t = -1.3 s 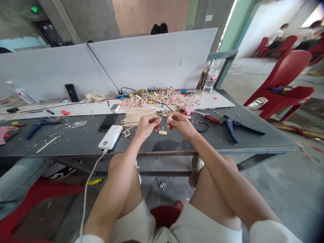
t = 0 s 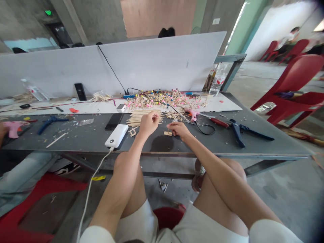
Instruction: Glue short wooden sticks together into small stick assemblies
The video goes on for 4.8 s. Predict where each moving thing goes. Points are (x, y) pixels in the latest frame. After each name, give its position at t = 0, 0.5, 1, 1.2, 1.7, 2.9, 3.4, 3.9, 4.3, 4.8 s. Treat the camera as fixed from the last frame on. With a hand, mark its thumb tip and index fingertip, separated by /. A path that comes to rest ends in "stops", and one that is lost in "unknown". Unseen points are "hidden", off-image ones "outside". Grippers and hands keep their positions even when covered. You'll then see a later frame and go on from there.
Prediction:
left hand: (157, 118)/(159, 119) (158, 119)/(160, 120) (159, 118)/(161, 122) (160, 119)/(161, 123) (160, 121)/(160, 122) (160, 119)/(160, 121) (160, 121)/(160, 122) (160, 121)/(161, 123) (159, 122)/(162, 123) (161, 124)/(161, 125)

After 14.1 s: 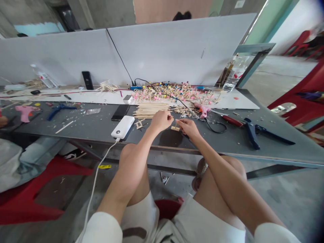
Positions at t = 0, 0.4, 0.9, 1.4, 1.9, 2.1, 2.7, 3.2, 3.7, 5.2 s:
small wooden stick assembly: (175, 128) (175, 128) (175, 129) (176, 127) (177, 124) (178, 125) (181, 120) (187, 116) (179, 119) (179, 115)
left hand: (170, 118)/(170, 123) (170, 117)/(169, 123) (170, 118)/(169, 123) (169, 115)/(167, 121) (170, 121)/(170, 122) (170, 126)/(172, 120) (171, 128)/(173, 121) (181, 125)/(179, 129) (176, 107)/(177, 114) (176, 106)/(179, 111)
right hand: (176, 120)/(176, 124) (178, 119)/(178, 124) (177, 129)/(178, 129) (179, 127)/(179, 127) (181, 125)/(181, 127) (181, 124)/(181, 127) (182, 120)/(184, 122) (190, 115)/(191, 117) (182, 120)/(185, 119) (189, 115)/(186, 118)

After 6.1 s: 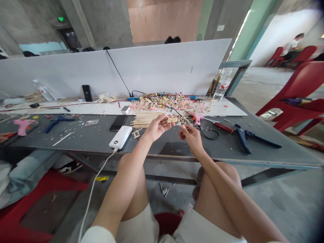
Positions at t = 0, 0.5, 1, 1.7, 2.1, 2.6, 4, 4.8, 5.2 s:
small wooden stick assembly: (172, 121) (171, 120) (171, 120) (173, 121) (173, 119) (172, 120) (173, 119) (179, 131) (179, 131)
left hand: (167, 113)/(171, 117) (168, 114)/(171, 117) (168, 114)/(171, 117) (171, 116)/(173, 117) (170, 115)/(173, 117) (169, 114)/(172, 116) (168, 114)/(172, 116) (177, 126)/(183, 125) (178, 126)/(183, 124)
right hand: (182, 126)/(180, 128) (176, 124)/(175, 125) (183, 117)/(184, 125) (177, 124)/(175, 126) (178, 125)/(176, 127) (175, 124)/(175, 125) (178, 125)/(179, 124) (182, 124)/(182, 123) (182, 124)/(181, 125)

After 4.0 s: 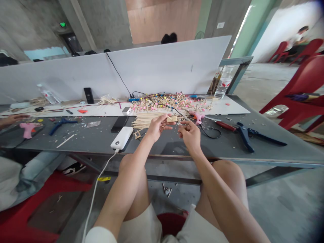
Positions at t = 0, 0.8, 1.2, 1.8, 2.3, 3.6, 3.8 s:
small wooden stick assembly: (173, 119) (180, 131) (179, 131) (180, 134) (182, 135) (180, 139) (181, 139)
left hand: (168, 114)/(172, 115) (177, 125)/(183, 124) (178, 126)/(183, 123) (180, 132)/(184, 126) (181, 132)/(186, 126) (181, 136)/(186, 129) (181, 137)/(186, 130)
right hand: (178, 125)/(180, 124) (182, 123)/(183, 122) (182, 123)/(181, 125) (181, 126)/(180, 128) (183, 125)/(182, 127) (183, 129)/(181, 131) (184, 130)/(182, 132)

